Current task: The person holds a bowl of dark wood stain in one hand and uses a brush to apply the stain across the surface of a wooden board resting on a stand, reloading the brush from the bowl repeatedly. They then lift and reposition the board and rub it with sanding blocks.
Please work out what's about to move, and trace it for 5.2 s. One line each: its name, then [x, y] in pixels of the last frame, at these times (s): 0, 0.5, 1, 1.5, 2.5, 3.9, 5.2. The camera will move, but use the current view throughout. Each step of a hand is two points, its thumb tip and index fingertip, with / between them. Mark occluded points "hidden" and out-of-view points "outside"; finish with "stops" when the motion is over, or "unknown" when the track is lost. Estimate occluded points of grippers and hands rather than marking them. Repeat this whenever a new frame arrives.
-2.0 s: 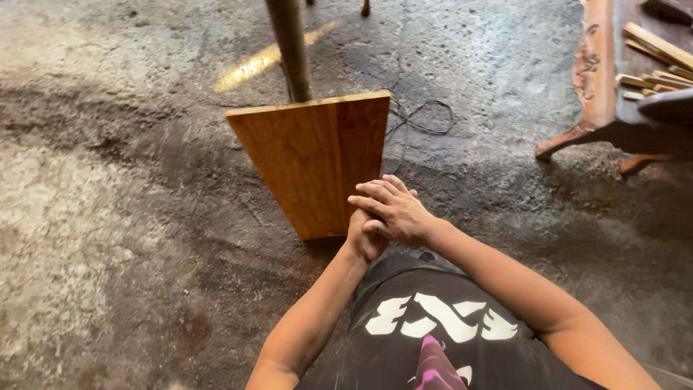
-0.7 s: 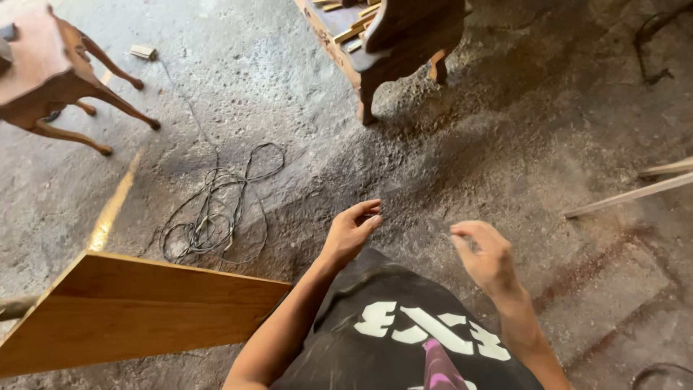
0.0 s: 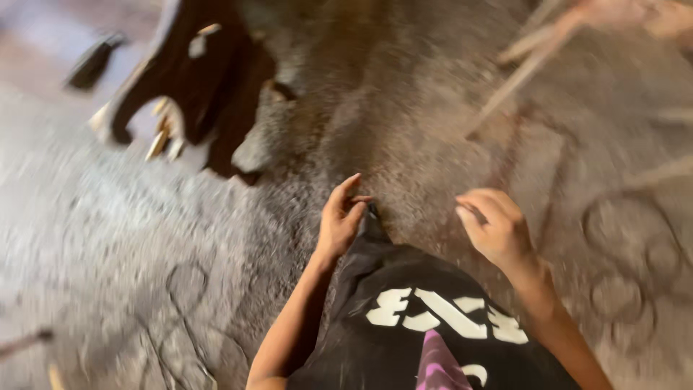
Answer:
left hand: [365, 204]/[363, 182] [423, 139]/[428, 129] [539, 73]/[532, 81] [634, 80]/[632, 87] outside outside outside
right hand: [463, 209]/[466, 202] [531, 171]/[537, 167] [623, 129]/[628, 129] outside outside outside outside

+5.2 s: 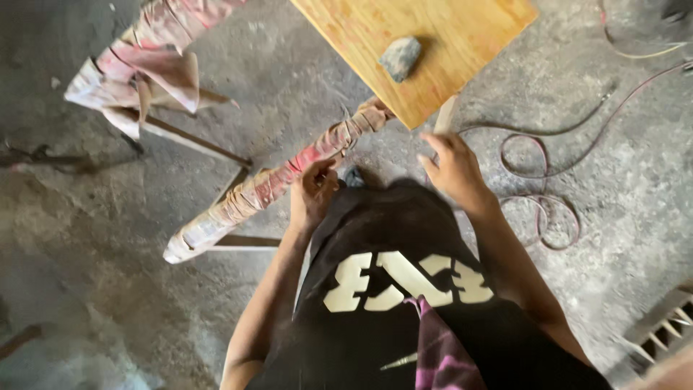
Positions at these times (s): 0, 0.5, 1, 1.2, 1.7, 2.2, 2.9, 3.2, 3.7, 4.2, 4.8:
light wooden board with pink patches: [417, 38] [417, 38] [417, 38] [417, 38] [417, 38] [417, 38] [417, 38] [417, 38] [417, 38] [417, 38] outside
dark gray sandpaper piece: [400, 58] [403, 53] [405, 134] [384, 132] [373, 138] [377, 140] [373, 145] [373, 139] [357, 126] [381, 121] [377, 109]
left hand: [333, 174]/[334, 163] [325, 158]/[321, 150] [381, 121]/[371, 109] [367, 151]/[359, 130] [353, 161]/[344, 142] [363, 160]/[356, 139] [357, 164]/[350, 149] [360, 147]/[347, 142] [359, 137]/[354, 141] [358, 126]/[347, 119] [358, 70]/[357, 86]
right hand: [421, 160]/[424, 138] [385, 97]/[383, 62] [410, 139]/[387, 119] [385, 92]/[373, 64] [383, 83]/[379, 42] [392, 118]/[373, 87] [408, 118]/[395, 90] [397, 40]/outside outside outside outside

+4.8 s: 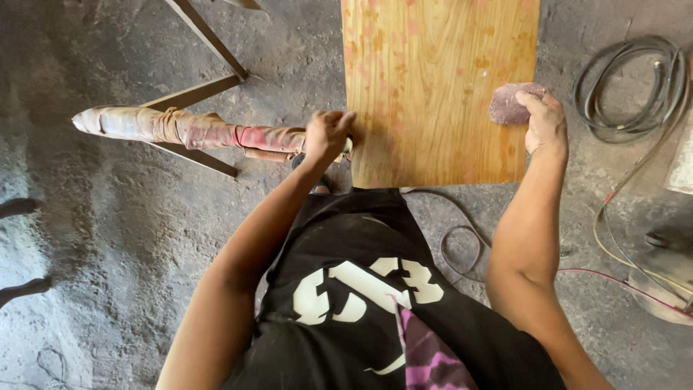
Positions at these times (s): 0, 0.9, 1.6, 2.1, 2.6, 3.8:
light wooden board with pink patches: [440, 82] [355, 72] [170, 57] [213, 74] [181, 83] [181, 83]
dark gray sandpaper piece: [345, 146] hidden hidden hidden [212, 129] [180, 92]
pink sandpaper disc with pale backing: [515, 104] [461, 64] [313, 108] [325, 136] [298, 134] [212, 81]
left hand: [355, 101]/[349, 111] [311, 53]/[312, 47] [171, 92]/[178, 107] [149, 98]/[152, 96] [215, 129]/[216, 122] [164, 123]/[216, 103]
right hand: [516, 86]/[512, 77] [471, 55]/[468, 39] [323, 95]/[316, 88] [321, 137]/[326, 131] [297, 137]/[302, 131] [132, 170]/[125, 133]

